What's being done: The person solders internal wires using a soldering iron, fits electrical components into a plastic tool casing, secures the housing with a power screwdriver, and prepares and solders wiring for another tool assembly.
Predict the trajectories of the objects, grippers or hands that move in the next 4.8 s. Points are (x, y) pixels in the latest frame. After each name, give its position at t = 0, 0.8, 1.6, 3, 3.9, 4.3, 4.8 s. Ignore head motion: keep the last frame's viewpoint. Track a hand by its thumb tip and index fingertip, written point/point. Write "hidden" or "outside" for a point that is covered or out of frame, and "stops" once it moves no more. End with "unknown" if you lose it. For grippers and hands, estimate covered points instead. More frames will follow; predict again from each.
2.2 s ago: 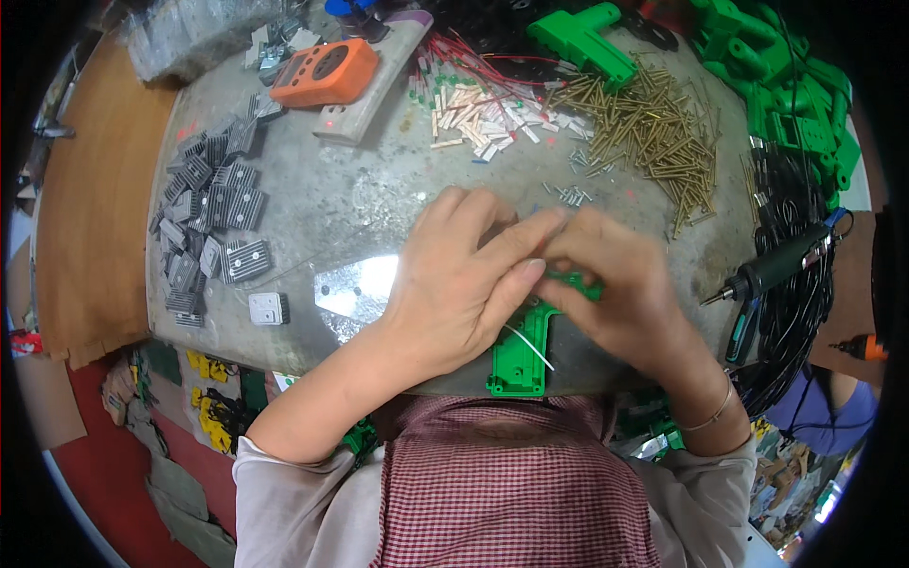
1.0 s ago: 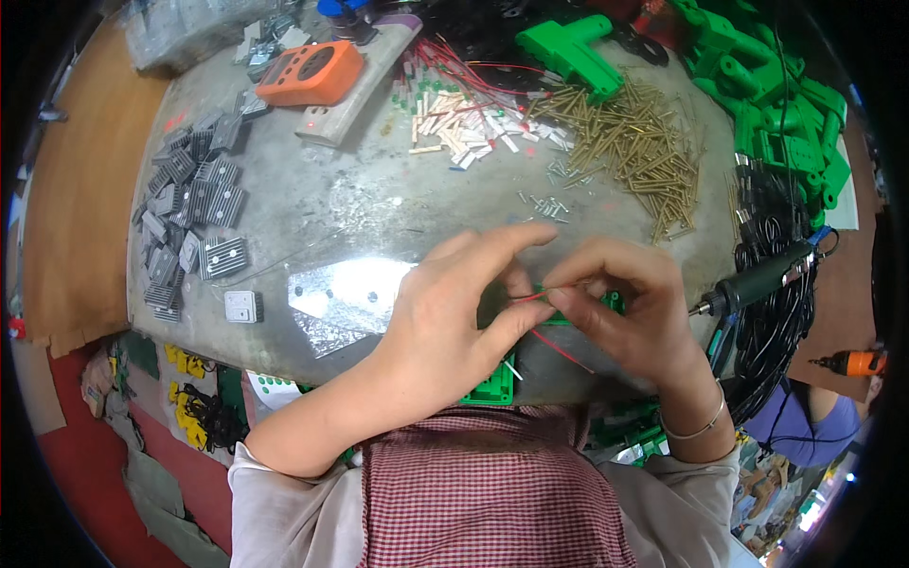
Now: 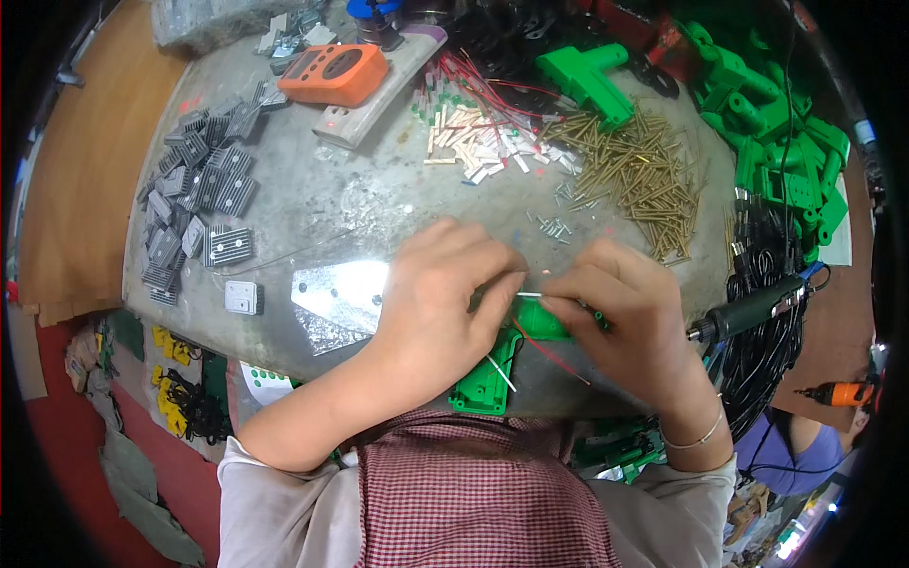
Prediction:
left hand: (508, 278)/(510, 272) (501, 304)/(523, 282) (514, 301)/(524, 284) (500, 347)/(512, 340) (498, 358)/(522, 345) (509, 361)/(519, 349) (506, 364)/(521, 349)
right hand: (556, 303)/(553, 292) (547, 291)/(556, 295) (549, 289)/(562, 286) (525, 391)/(534, 382) (538, 368)/(537, 371) (537, 365)/(537, 363) (534, 367)/(546, 349)

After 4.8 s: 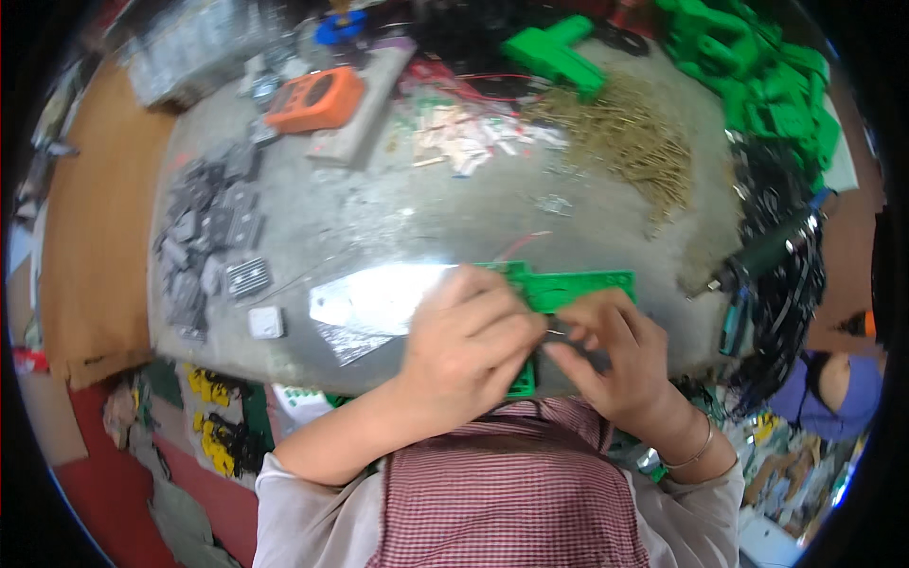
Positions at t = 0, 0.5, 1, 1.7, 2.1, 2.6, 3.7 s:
green tool casing with metal plate and wires: (525, 290) (536, 296) (522, 298) (529, 299) (522, 302) (521, 302) (495, 278)
finned aluminium heat sink: (266, 322) (279, 318) (430, 353) (503, 475) (470, 374) (468, 382) (448, 355)
left hand: (527, 344)/(538, 325) (275, 346)/(266, 304) (407, 384)/(418, 334) (482, 514)/(483, 450) (453, 392)/(461, 362) (439, 400)/(464, 365) (362, 350)/(360, 296)
right hand: (556, 343)/(564, 322) (637, 304)/(641, 281) (594, 314)/(606, 265) (525, 480)/(513, 442) (579, 321)/(597, 263) (578, 314)/(592, 271) (637, 304)/(663, 257)

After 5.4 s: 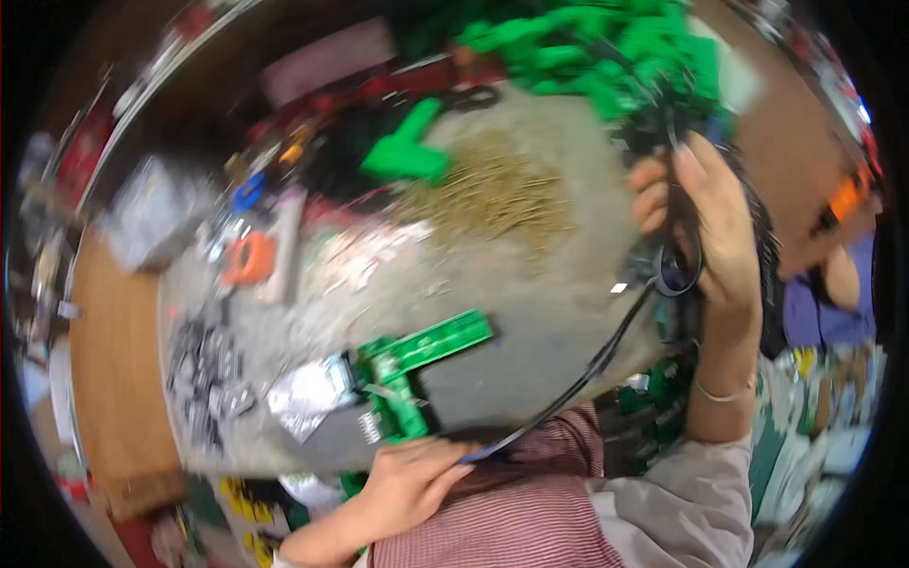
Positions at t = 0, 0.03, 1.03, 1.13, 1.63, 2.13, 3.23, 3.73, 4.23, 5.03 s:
black power cord: (668, 263) (645, 257) (526, 268) (528, 270) (522, 272) (531, 269) (536, 277) (539, 275) (525, 283) (513, 286)
small white insulating sleeve: hidden hidden hidden hidden (386, 371) hidden (381, 390) (420, 404) (436, 426) hidden
left hand: (465, 474)/(474, 446) (470, 462)/(475, 438) (327, 292)/(320, 284) (328, 290)/(320, 284) (396, 381)/(389, 368) (395, 392)/(402, 365) (399, 394)/(380, 378) (435, 403)/(405, 364) (417, 447)/(419, 431) (396, 394)/(389, 385)
right hand: (648, 147)/(627, 152) (648, 165)/(644, 146) (459, 363)/(459, 363) (453, 358)/(451, 358) (421, 360)/(429, 348) (413, 373)/(424, 366) (419, 380)/(430, 373) (466, 400)/(472, 388) (449, 433)/(457, 416) (428, 372)/(430, 365)

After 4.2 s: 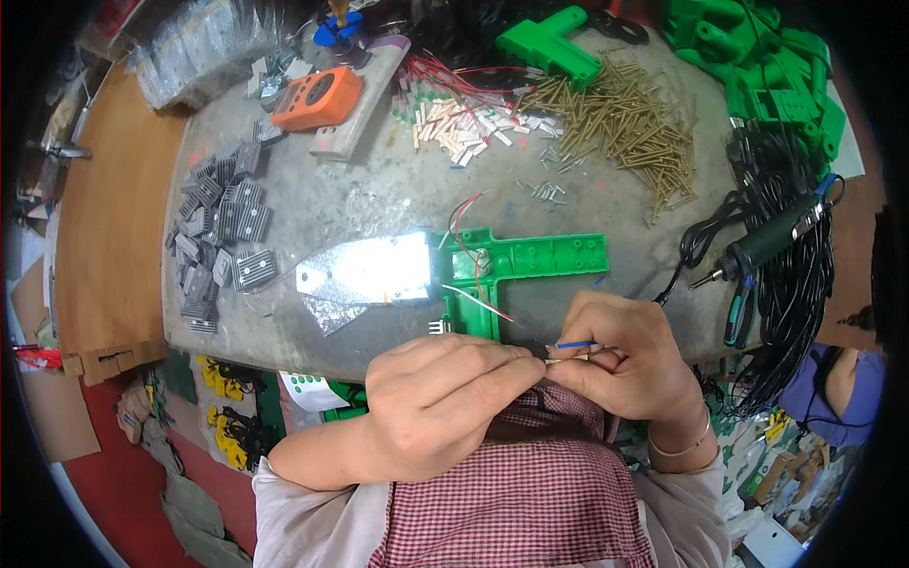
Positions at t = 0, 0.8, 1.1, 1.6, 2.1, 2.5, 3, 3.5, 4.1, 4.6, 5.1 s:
green tool casing with metal plate and wires: (486, 264) (486, 264) (486, 264) (486, 264) (486, 264) (486, 264) (486, 264) (539, 256) (548, 255) (547, 249) (545, 245)
black power cord: (700, 239) (655, 238) (610, 237) (561, 250) (566, 244) (578, 240) (621, 231) (672, 232) (687, 234) (671, 212) (672, 220)
small white insulating sleeve: (562, 361) hidden hidden hidden hidden hidden hidden (540, 343) stops
left hand: (507, 377)/(534, 361) (492, 301)/(493, 289) (499, 295)/(498, 281) (497, 308)/(503, 294) (497, 329)/(507, 315) (498, 321)/(507, 311) (497, 316)/(510, 306) (521, 292)/(533, 266) (525, 278)/(531, 255) (538, 283)/(548, 262) (543, 283)/(548, 268)
right hand: (548, 370)/(568, 353) (542, 288)/(545, 280) (532, 293)/(533, 281) (527, 291)/(531, 294) (528, 307)/(533, 324) (534, 311)/(538, 302) (536, 327)/(536, 311) (624, 297)/(623, 290) (640, 359)/(640, 351) (586, 274)/(582, 256) (574, 277)/(588, 279)

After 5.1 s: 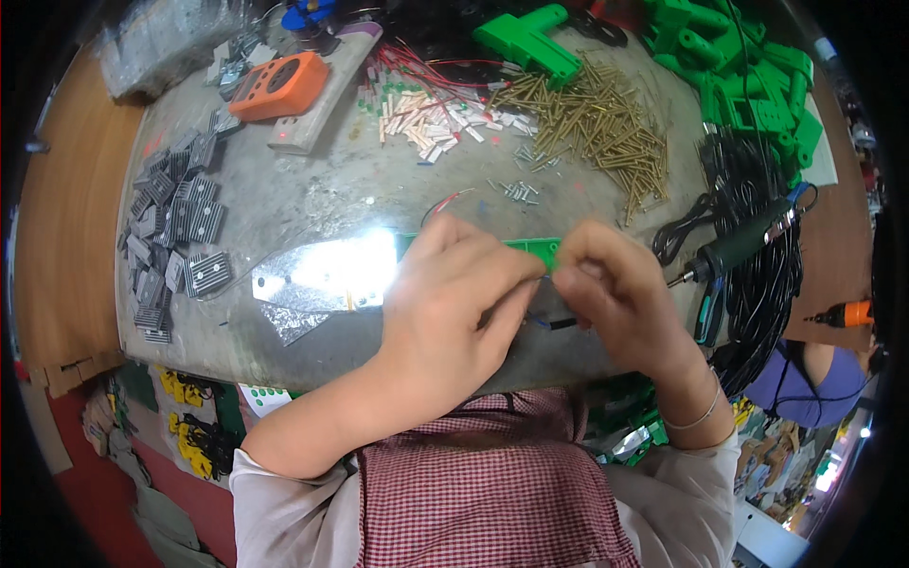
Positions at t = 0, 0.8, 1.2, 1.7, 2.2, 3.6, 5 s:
green tool casing with metal plate and wires: (523, 250) (520, 251) (524, 252) (527, 252) (453, 273) stops
black power cord: (676, 236) (673, 242) (675, 238) (678, 239) (632, 301) (672, 254) (672, 254)
black and orange soldering iron: hidden hidden hidden outside outside (629, 81) (725, 104)
thin solder wire: hidden hidden hidden hidden hidden (455, 189) (223, 311)
left hand: (519, 289)/(526, 274) (512, 303)/(538, 280) (518, 296)/(537, 279) (520, 293)/(535, 278) (468, 273)/(460, 222) (420, 191)/(422, 177) (379, 237)/(405, 207)
right hand: (552, 284)/(567, 285) (555, 313)/(563, 308) (560, 315)/(564, 301) (564, 305)/(564, 307) (623, 245)/(618, 251) (647, 31)/(634, 57) (751, 66)/(723, 83)

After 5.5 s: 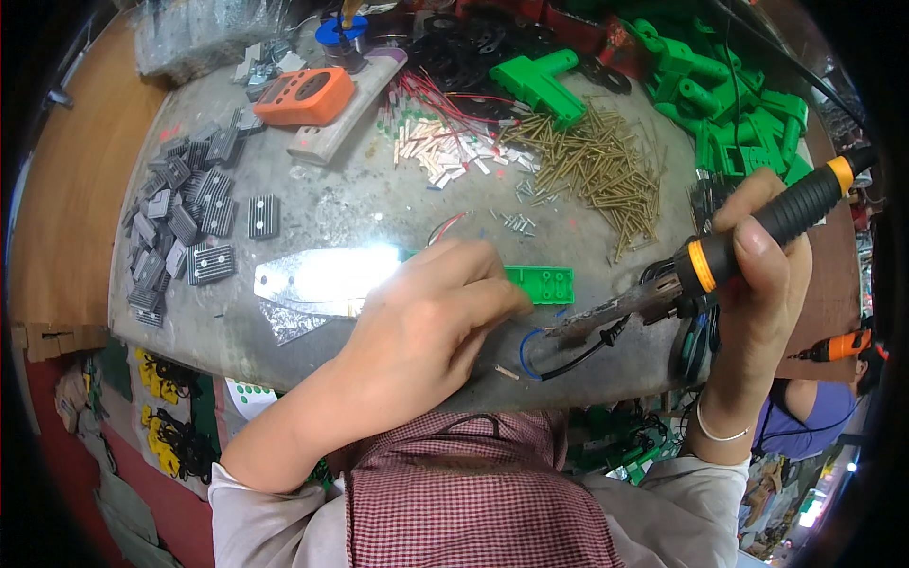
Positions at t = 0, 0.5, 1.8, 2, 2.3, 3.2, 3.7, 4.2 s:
black and orange soldering iron: (714, 260) (717, 257) (681, 277) (654, 277) (651, 277) (655, 278) (654, 285) (701, 229)
thin solder wire: hidden hidden (459, 354) (452, 359) (451, 356) (460, 359) (294, 288) (204, 238)
left hand: (485, 319)/(516, 305) (503, 315)/(532, 301) (417, 347)/(439, 317) (432, 344)/(447, 320) (435, 343)/(454, 318) (440, 348)/(463, 320) (349, 280)/(365, 257) (463, 375)/(454, 326)
right hand: (747, 220)/(721, 220) (739, 220)/(718, 222) (721, 230)/(687, 234) (685, 237)/(657, 241) (680, 238)/(655, 243) (681, 242)/(656, 242) (681, 249)/(655, 248) (742, 186)/(715, 196)

